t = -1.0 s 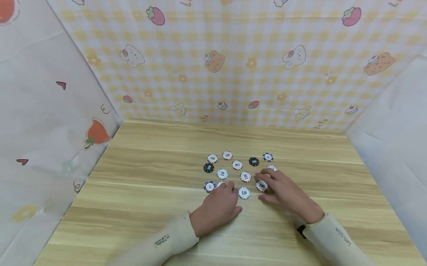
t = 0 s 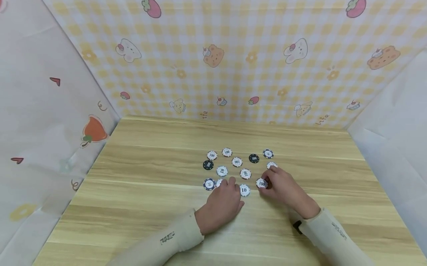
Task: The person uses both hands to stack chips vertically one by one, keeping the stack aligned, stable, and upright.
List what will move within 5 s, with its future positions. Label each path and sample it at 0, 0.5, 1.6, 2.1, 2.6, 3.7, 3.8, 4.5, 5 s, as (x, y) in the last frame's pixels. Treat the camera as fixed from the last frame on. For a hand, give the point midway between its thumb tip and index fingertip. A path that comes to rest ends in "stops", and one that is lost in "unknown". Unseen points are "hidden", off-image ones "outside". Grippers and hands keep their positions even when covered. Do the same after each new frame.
white 100 poker chip: (262, 183) (262, 184) (249, 189) (246, 189) stops
right hand: (260, 186) (260, 187) (247, 191) (244, 191) (243, 191) (243, 189) (244, 187) (247, 177) (243, 176)

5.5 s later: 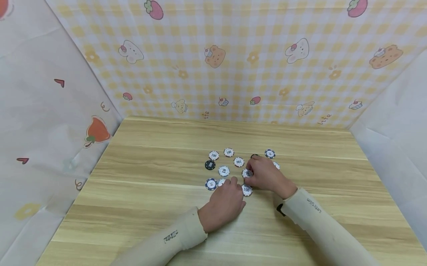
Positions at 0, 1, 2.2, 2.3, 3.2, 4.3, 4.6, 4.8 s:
white 100 poker chip: (248, 174) (249, 176) (248, 186) stops
right hand: (245, 177) (247, 178) (245, 189) (245, 189) (243, 190) (263, 179) (268, 174) (271, 172)

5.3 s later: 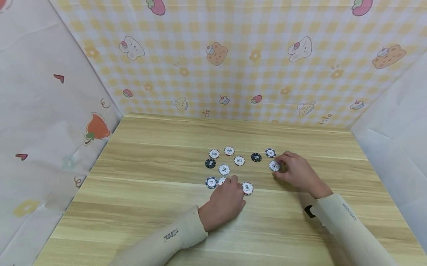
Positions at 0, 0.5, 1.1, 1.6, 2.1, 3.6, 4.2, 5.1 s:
white 10 poker chip: (275, 166) (274, 166) (274, 166) (274, 167) (271, 170) (262, 178) (258, 182) (252, 185)
right hand: (273, 168) (272, 169) (273, 169) (272, 170) (269, 172) (260, 180) (254, 184) (249, 186)

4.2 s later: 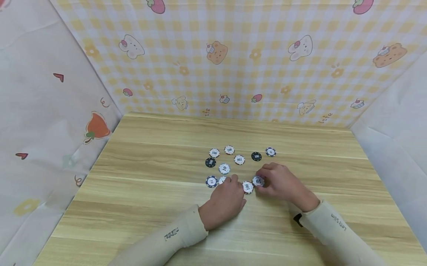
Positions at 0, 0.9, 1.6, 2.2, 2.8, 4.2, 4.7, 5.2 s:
white 10 poker chip: (258, 181) (252, 184) (249, 186) stops
left hand: (238, 197) (237, 197) (238, 196) (238, 196) (238, 196) (227, 189) (220, 184) (219, 185)
right hand: (254, 183) (249, 185) (246, 187) (244, 187) (244, 187) (250, 188) stops

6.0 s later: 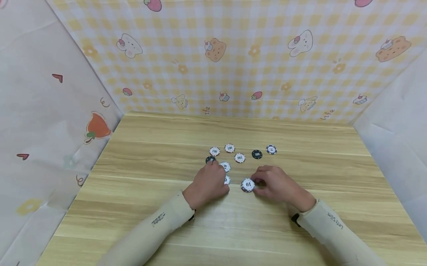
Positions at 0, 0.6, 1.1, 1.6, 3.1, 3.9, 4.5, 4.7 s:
white 10 poker chip: (226, 180) (226, 180) (228, 180) (233, 181) (247, 183) stops
left hand: (217, 185) (218, 187) (219, 186) (225, 186) (239, 189) (243, 187) (240, 186) (236, 185)

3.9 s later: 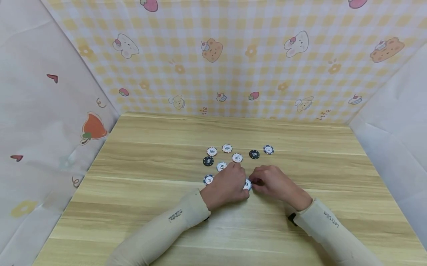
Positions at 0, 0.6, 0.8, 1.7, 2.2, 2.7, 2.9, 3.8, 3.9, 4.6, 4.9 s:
blue-edged poker chip: hidden hidden hidden hidden (212, 180) (212, 180) (212, 180) (214, 179) (216, 179) (221, 179) (224, 179)
left hand: (240, 187) (237, 186) (233, 186) (211, 179) (208, 180) (206, 181) (205, 181) (210, 179) (211, 179) (218, 181) (221, 181)

